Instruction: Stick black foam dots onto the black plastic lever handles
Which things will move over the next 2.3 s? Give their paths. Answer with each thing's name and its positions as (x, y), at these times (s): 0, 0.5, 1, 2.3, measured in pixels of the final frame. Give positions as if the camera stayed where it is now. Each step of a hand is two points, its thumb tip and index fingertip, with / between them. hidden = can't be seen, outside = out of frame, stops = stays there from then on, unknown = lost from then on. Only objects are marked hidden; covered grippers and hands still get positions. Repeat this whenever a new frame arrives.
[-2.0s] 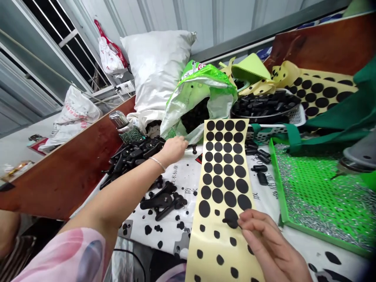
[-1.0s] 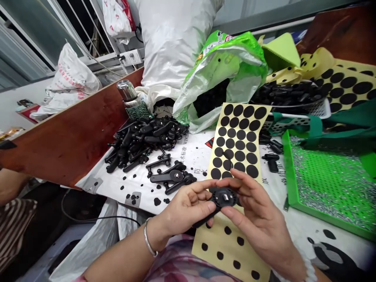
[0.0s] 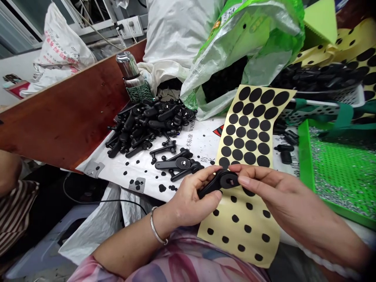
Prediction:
black plastic lever handle: (216, 183) (216, 180) (218, 179) (168, 144)
black foam dot: (229, 181) (228, 179) (224, 178) (169, 142)
left hand: (222, 194)/(224, 168) (222, 183)/(223, 169) (220, 179)/(222, 172) (172, 141)/(170, 136)
right hand: (236, 174)/(233, 179) (233, 173)/(232, 182) (234, 173)/(234, 178) (255, 185)/(245, 181)

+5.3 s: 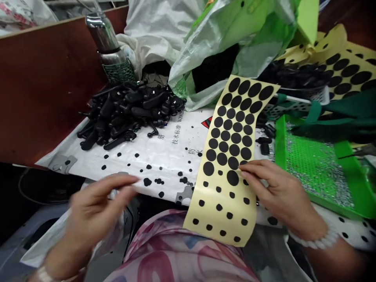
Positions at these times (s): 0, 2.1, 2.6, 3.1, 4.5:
black plastic lever handle: hidden hidden hidden (197, 155) (207, 165)
black foam dot: (233, 177) hidden hidden (239, 158) (218, 163)

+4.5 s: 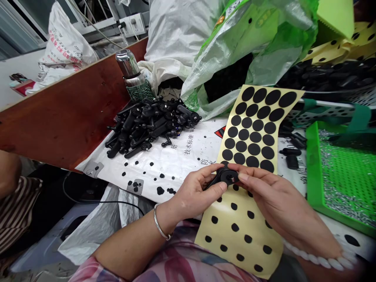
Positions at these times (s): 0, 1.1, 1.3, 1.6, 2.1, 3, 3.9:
black plastic lever handle: (219, 178) (218, 179) (218, 180) (223, 182) (208, 185) (207, 179) (213, 166)
black foam dot: (230, 177) (225, 177) (225, 177) (232, 183) (212, 171) (213, 170) hidden
left hand: (228, 186)/(226, 166) (223, 183)/(226, 168) (222, 185)/(225, 168) (227, 182)/(230, 172) (208, 163)/(223, 173) (211, 162)/(224, 167) (217, 146)/(225, 165)
right hand: (237, 172)/(231, 170) (239, 175)/(239, 179) (236, 175)/(243, 170) (240, 173)/(238, 182) (246, 181)/(239, 181) (262, 173)/(255, 173) (226, 174)/(227, 181)

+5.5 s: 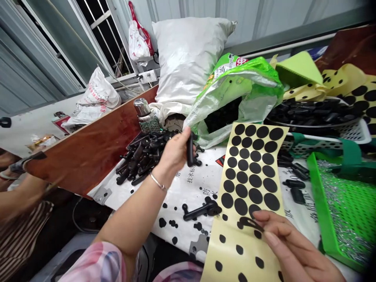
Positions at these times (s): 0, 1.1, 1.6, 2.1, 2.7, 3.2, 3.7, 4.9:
black plastic lever handle: (190, 149) (215, 203) (214, 202) (218, 200) (214, 207) (218, 217) (197, 192) hidden
black foam dot: (249, 223) (226, 205) (226, 201) (229, 201) (220, 203) (224, 207) hidden hidden
left hand: (190, 124)/(192, 136) (231, 219)/(232, 188) (230, 209)/(234, 190) (228, 207)/(230, 187) (220, 192)/(225, 193) (217, 192)/(224, 197) (202, 188)/(202, 184) (241, 204)/(236, 200)
right hand: (265, 231)/(263, 235) (242, 200)/(239, 201) (238, 197)/(234, 196) (238, 198)/(239, 204) (236, 203)/(227, 199) (219, 214)/(224, 193) (254, 209)/(249, 202) (251, 211)/(244, 217)

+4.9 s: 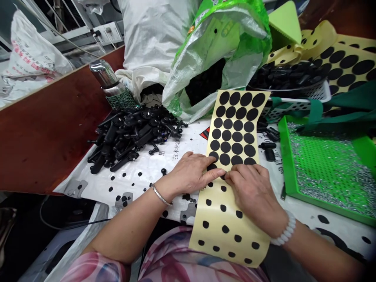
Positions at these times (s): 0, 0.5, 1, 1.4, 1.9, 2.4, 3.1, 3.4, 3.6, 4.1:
black plastic lever handle: hidden hidden (177, 133) (230, 169) (224, 178) (208, 178) (204, 176) (204, 176) (205, 175) (208, 175)
black foam dot: (224, 175) (242, 180) (250, 160) (252, 140) (242, 175) (230, 174) (215, 174) (217, 173) (218, 172) (221, 172)
left hand: (226, 171)/(221, 168) (227, 170)/(222, 165) (178, 137)/(175, 130) (207, 181)/(218, 168) (224, 172)/(219, 156) (214, 170)/(210, 153) (217, 188)/(212, 158) (219, 186)/(211, 158) (219, 186)/(212, 157) (223, 189)/(214, 156)
right hand: (233, 175)/(227, 181) (253, 186)/(250, 184) (251, 195)/(252, 170) (240, 180)/(253, 140) (232, 194)/(226, 193) unknown

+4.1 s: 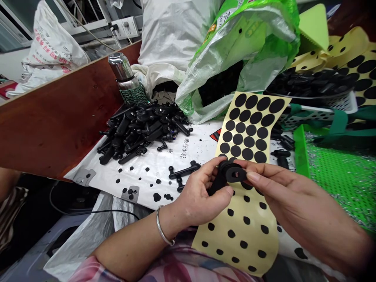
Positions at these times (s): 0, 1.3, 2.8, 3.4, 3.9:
black plastic lever handle: (220, 177) (226, 171) (233, 185) (169, 154) (189, 164)
black foam dot: (236, 175) (234, 170) (241, 177) (170, 150) (186, 162)
left hand: (236, 192)/(227, 158) (229, 177)/(228, 159) (238, 168)/(237, 165) (186, 151)/(184, 148) (202, 166)/(186, 146)
right hand: (245, 168)/(237, 164) (243, 166)/(241, 171) (248, 171)/(244, 176) (283, 164)/(254, 169) (258, 181)/(252, 175)

